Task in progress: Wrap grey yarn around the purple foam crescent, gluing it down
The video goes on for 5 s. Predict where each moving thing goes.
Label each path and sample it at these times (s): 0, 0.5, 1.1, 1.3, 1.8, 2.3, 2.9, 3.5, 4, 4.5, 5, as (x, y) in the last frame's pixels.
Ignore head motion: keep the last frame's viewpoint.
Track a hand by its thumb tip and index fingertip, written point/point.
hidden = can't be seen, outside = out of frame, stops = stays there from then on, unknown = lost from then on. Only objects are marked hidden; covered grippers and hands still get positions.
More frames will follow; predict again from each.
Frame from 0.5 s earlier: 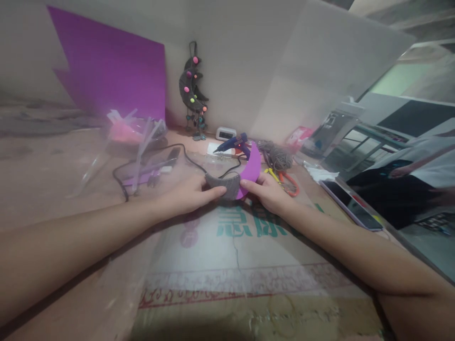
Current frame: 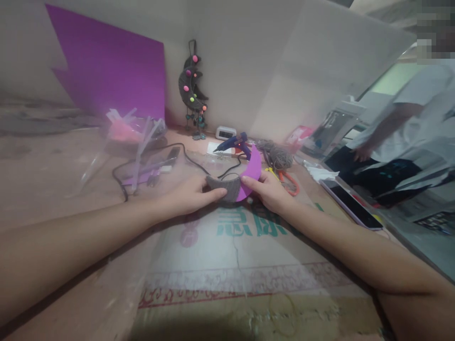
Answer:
left hand: (227, 192)/(218, 201) (226, 186)/(220, 197) (226, 190)/(225, 197) (226, 190)/(224, 197) (226, 191)/(223, 198) (226, 195)/(229, 198) (226, 200)/(226, 202) (227, 195)/(230, 199) (225, 187)/(226, 182) (223, 195)/(234, 165) (219, 184)/(227, 158)
right hand: (241, 178)/(239, 185) (240, 180)/(239, 188) (239, 181)/(239, 190) (238, 182)/(239, 187) (239, 180)/(240, 184) (240, 178)/(240, 187) (236, 183)/(241, 189) (238, 178)/(239, 182) (241, 175)/(242, 189) (238, 180)/(241, 194) (238, 177)/(239, 192)

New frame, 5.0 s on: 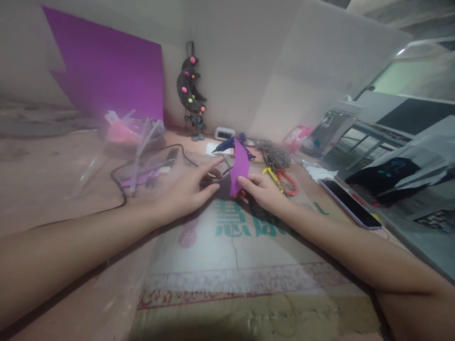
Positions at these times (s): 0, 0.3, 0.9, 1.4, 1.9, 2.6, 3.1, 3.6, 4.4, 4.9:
purple foam crescent partly wrapped in grey yarn: (235, 182) (236, 190) (235, 202) (232, 205) (222, 203) (224, 202) (227, 186) (226, 195) (220, 168) (221, 172)
left hand: (218, 185)/(225, 159) (218, 192)/(236, 172) (219, 197)/(234, 177) (220, 200)/(235, 166) (219, 182)/(218, 162) (216, 182)/(221, 168) (219, 174)/(219, 180) (221, 176)/(220, 184) (214, 166)/(209, 169) (213, 168)/(210, 171)
right hand: (236, 178)/(238, 193) (252, 162)/(236, 174) (268, 151)/(256, 144) (243, 175)/(232, 167) (239, 189)/(228, 163) (238, 195)/(225, 175) (242, 182)/(236, 166) (241, 187)/(240, 151) (241, 216)/(236, 211) (244, 205)/(235, 202)

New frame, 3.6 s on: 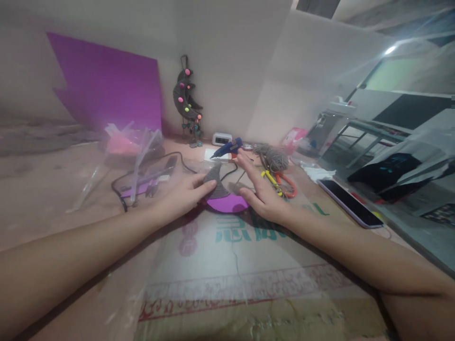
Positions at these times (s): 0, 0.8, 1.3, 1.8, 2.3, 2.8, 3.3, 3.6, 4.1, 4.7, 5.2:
purple foam crescent partly wrapped in grey yarn: (225, 200) (218, 174) (219, 178) (221, 179) (222, 180) (222, 181) (219, 180) (219, 182) stops
dark blue hot glue gun: (231, 148) (231, 148) (231, 148) (231, 148) (231, 147) (241, 143) (280, 164) (261, 183) (257, 183) stops
left hand: (218, 182)/(218, 190) (212, 173)/(207, 175) (211, 174)/(209, 177) (212, 177)/(210, 178) (212, 179)/(213, 178) (213, 179)/(214, 178) (211, 177)/(210, 179) stops
right hand: (239, 192)/(236, 157) (240, 220)/(235, 215) (243, 209)/(234, 207) (259, 171)/(251, 171) (237, 157)/(237, 146) (240, 152)/(240, 149) (265, 173)/(263, 172) (250, 191)/(255, 190) (249, 190)/(256, 191) (248, 193)/(254, 193) (248, 193)/(257, 194)

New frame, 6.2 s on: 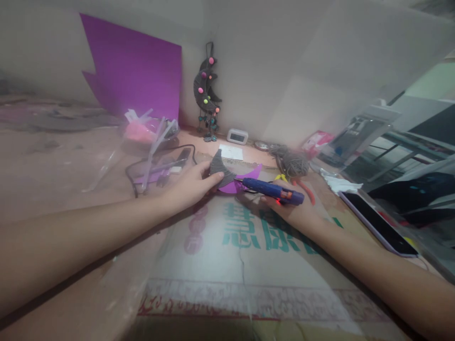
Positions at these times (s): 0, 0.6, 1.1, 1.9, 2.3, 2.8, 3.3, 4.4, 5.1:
purple foam crescent partly wrapped in grey yarn: (229, 183) (229, 183) (230, 183) (230, 184) (230, 185) (235, 188) (235, 184) (240, 192) (242, 206)
dark blue hot glue gun: (273, 190) (273, 190) (274, 190) (275, 188) (283, 182) (266, 146) (252, 144) stops
left hand: (225, 175)/(219, 181) (225, 175)/(219, 180) (225, 175)/(222, 180) (225, 176)/(223, 180) (226, 176)/(225, 180) (225, 179)/(229, 179) (226, 176)/(225, 177) (229, 180)/(232, 180) (232, 185)/(230, 193)
right hand: (263, 197)/(272, 199) (264, 197)/(272, 199) (265, 195)/(274, 199) (266, 194)/(274, 198) (272, 186)/(278, 190) (260, 153)/(262, 149) (258, 147)/(259, 144) (273, 166)/(271, 172) (264, 175)/(264, 178)

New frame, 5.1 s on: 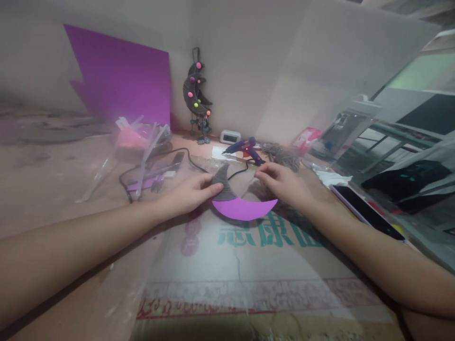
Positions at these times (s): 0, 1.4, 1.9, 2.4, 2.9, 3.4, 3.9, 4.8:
purple foam crescent partly wrapped in grey yarn: (235, 206) (238, 191) (239, 195) (238, 196) (239, 197) (239, 192) (241, 187) (244, 181)
left hand: (225, 186)/(224, 194) (224, 190)/(218, 191) (226, 193)/(219, 194) (226, 194)/(219, 193) (227, 196)/(222, 195) (226, 193)/(221, 193) (225, 188)/(218, 196) (222, 182)/(214, 197)
right hand: (256, 174)/(256, 176) (240, 192)/(241, 200) (241, 190)/(239, 197) (241, 187)/(240, 194) (241, 188)/(240, 195) (238, 195)/(239, 200) (241, 188)/(243, 195) (239, 192)/(243, 202)

